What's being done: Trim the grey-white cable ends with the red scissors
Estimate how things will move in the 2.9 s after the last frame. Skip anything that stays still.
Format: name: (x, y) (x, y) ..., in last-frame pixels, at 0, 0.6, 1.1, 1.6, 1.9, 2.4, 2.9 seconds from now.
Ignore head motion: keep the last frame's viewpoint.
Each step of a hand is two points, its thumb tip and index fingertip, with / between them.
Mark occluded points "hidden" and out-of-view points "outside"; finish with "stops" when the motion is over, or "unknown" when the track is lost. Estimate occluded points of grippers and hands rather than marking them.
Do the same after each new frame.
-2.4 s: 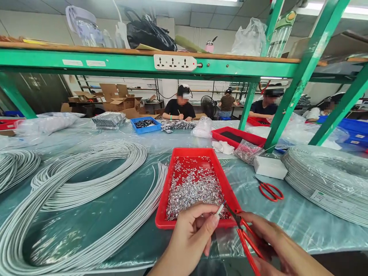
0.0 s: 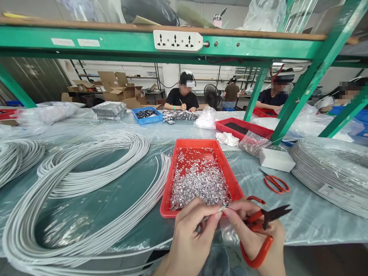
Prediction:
red-handled scissors: (260, 222) (261, 222) (233, 215) (210, 220) (199, 224) (206, 219) (200, 212)
single grey-white cable: (221, 209) (222, 209) (206, 211) (193, 225) (188, 235) (184, 243) (183, 248)
left hand: (216, 215)/(223, 213) (216, 215)/(223, 214) (202, 206)/(205, 206) (189, 209)/(193, 214) (183, 213)/(186, 220) (173, 221)/(174, 227) (173, 223)/(180, 227)
right hand: (225, 209)/(227, 214) (225, 208)/(227, 217) (209, 208)/(206, 214) (197, 212)/(194, 215) (203, 216)/(192, 222) (178, 219)/(181, 233) (174, 227)/(181, 239)

